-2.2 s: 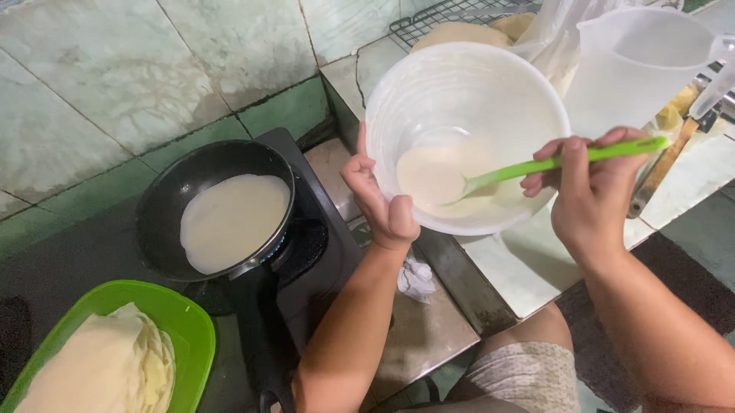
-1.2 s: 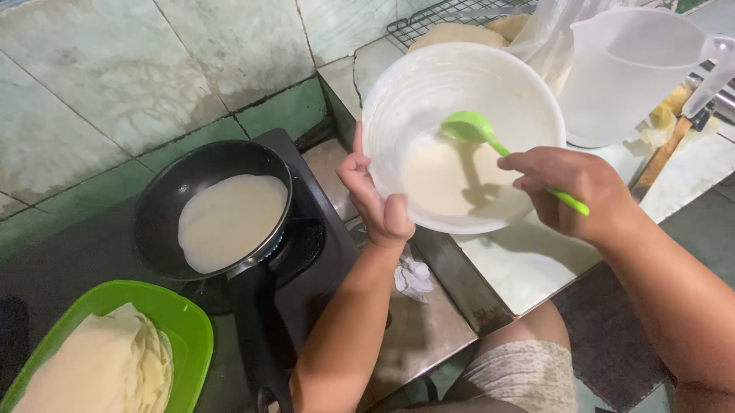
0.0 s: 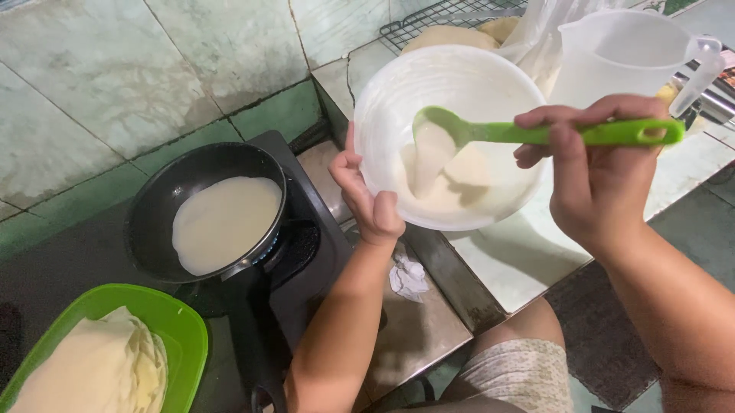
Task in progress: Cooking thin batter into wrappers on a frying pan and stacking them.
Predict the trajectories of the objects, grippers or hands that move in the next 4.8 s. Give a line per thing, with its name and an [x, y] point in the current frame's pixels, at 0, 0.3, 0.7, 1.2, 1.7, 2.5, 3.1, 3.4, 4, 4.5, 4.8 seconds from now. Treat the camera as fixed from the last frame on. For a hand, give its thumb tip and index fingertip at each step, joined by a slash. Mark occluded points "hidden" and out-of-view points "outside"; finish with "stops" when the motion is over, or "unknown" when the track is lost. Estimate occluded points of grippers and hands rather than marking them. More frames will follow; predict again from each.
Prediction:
white plastic mixing bowl: [451, 138] [454, 139] [453, 138] [456, 141] [460, 143] [461, 141] [454, 143] [453, 143] [457, 152] stops
green plastic ladle: [528, 133] [495, 144] [479, 132] [473, 187] [453, 140] [470, 125] [499, 194] [492, 139] [498, 173] [511, 127] [545, 166]
right hand: [564, 123]/[598, 114] [507, 168]/[510, 156] [478, 162]/[472, 149] [498, 201]/[486, 199] [458, 170]/[449, 159] [473, 160]/[461, 150] [532, 201]/[510, 192] [514, 158]/[498, 145] [518, 168]/[517, 151] [529, 123]/[553, 112] [575, 140]/[594, 144]

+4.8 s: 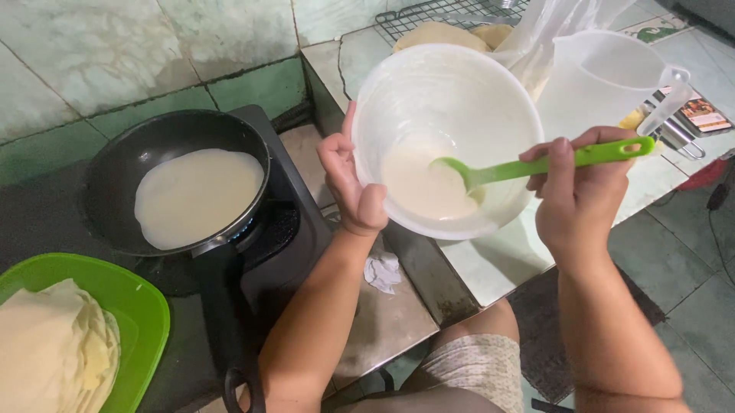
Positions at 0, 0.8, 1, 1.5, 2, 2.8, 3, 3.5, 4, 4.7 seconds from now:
green plastic ladle: [528, 168] [537, 129] [527, 152] [528, 168] [510, 163] [504, 151] [514, 157] [507, 182] [534, 140] [476, 153]
right hand: [559, 145]/[575, 151] [591, 126]/[614, 127] [558, 161]/[590, 152] [547, 163]/[568, 160] [558, 145]/[575, 148] [516, 155]/[531, 152] [530, 162]/[547, 157] [548, 170]/[560, 171] [578, 141]/[603, 146] [473, 175]/[486, 170]

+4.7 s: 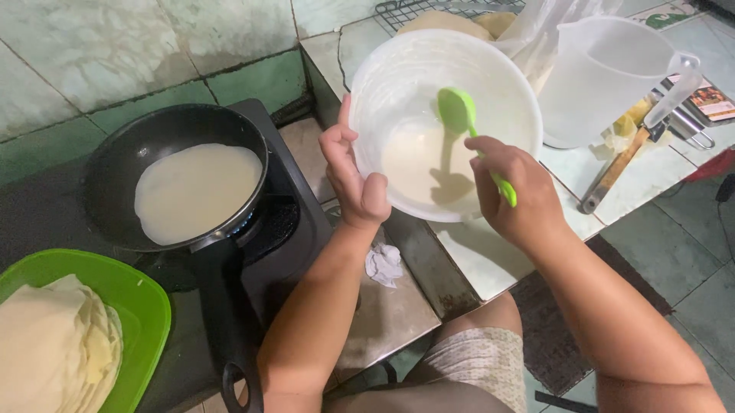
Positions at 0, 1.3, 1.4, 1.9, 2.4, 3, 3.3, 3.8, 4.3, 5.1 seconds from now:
white plastic mixing bowl: [444, 125] [447, 124] [448, 125] [449, 125] [447, 124] [441, 120] [438, 116] [436, 113] [445, 99] [444, 97]
green plastic ladle: [475, 140] [518, 127] [524, 145] [498, 116] [522, 156] [563, 89] [598, 80] [498, 90] [487, 94] [466, 106]
left hand: [374, 177]/[355, 134] [372, 174]/[355, 135] [372, 175]/[356, 135] [375, 175]/[357, 134] [379, 175]/[359, 138] [371, 169]/[351, 130] [367, 164]/[346, 126] [379, 137]/[352, 119] [439, 163]/[402, 129] [202, 374]/[201, 364]
right hand: [472, 163]/[485, 157] [528, 137]/[550, 131] [537, 147]/[561, 142] [504, 122]/[531, 113] [550, 134]/[569, 134] [621, 75]/[643, 73] [625, 80]/[663, 71] [512, 57]/[545, 40] [545, 49]/[524, 68] [545, 50]/[521, 59]

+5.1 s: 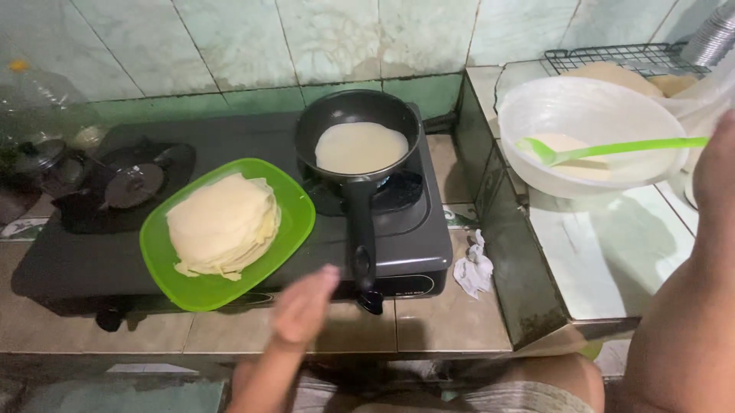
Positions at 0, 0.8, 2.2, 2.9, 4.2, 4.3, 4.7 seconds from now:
left hand: [325, 279]/[329, 269] [176, 42]/[170, 49] [223, 17]/[219, 42] [244, 32]/[231, 54] [252, 43]/[250, 58] [257, 43]/[249, 57] [261, 35]/[248, 48]
right hand: [725, 122]/[692, 127] [584, 105]/[575, 130] [580, 110]/[566, 137] [561, 115]/[550, 132] [541, 125]/[543, 120] [539, 125]/[541, 120] [528, 135]/[526, 129]

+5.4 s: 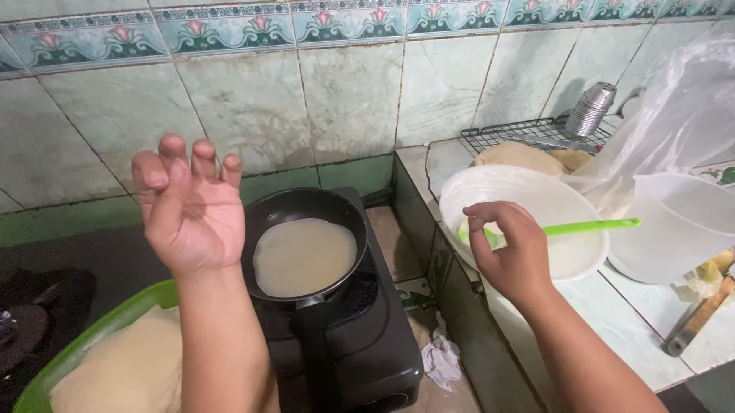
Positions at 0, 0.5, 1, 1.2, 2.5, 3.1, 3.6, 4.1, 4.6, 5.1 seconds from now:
left hand: [180, 169]/[163, 188] [155, 197]/[145, 217] [153, 197]/[142, 227] [151, 200]/[143, 227] [191, 206]/[150, 206] [174, 220]/[140, 209] [177, 226]/[150, 210] [175, 225]/[151, 213] [162, 208]/[157, 231] [169, 211]/[159, 243]
right hand: [475, 225]/[477, 224] [475, 223]/[484, 223] [473, 223]/[484, 224] [475, 221]/[486, 223] [476, 227]/[474, 224] [479, 224]/[486, 225] [488, 229]/[488, 220] [501, 215]/[513, 221] [481, 220]/[481, 220] [481, 222]/[482, 225]

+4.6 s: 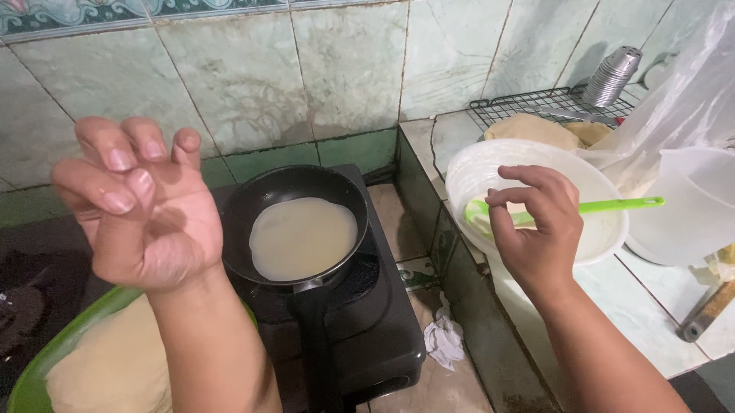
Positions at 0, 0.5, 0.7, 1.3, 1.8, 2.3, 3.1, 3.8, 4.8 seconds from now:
left hand: [139, 190]/[135, 216] [147, 193]/[137, 230] [152, 200]/[141, 237] [159, 215]/[132, 234] [149, 222]/[121, 232] [171, 250]/[163, 286] outside [87, 380]/[50, 350] [72, 362]/[72, 342]
right hand: [496, 200]/[497, 200] [495, 202]/[497, 206] [491, 208]/[490, 210] [481, 204]/[490, 209] [493, 207]/[484, 211] [483, 202]/[492, 205] [504, 250]/[502, 236] outside/[115, 408] [112, 372]/[120, 366]

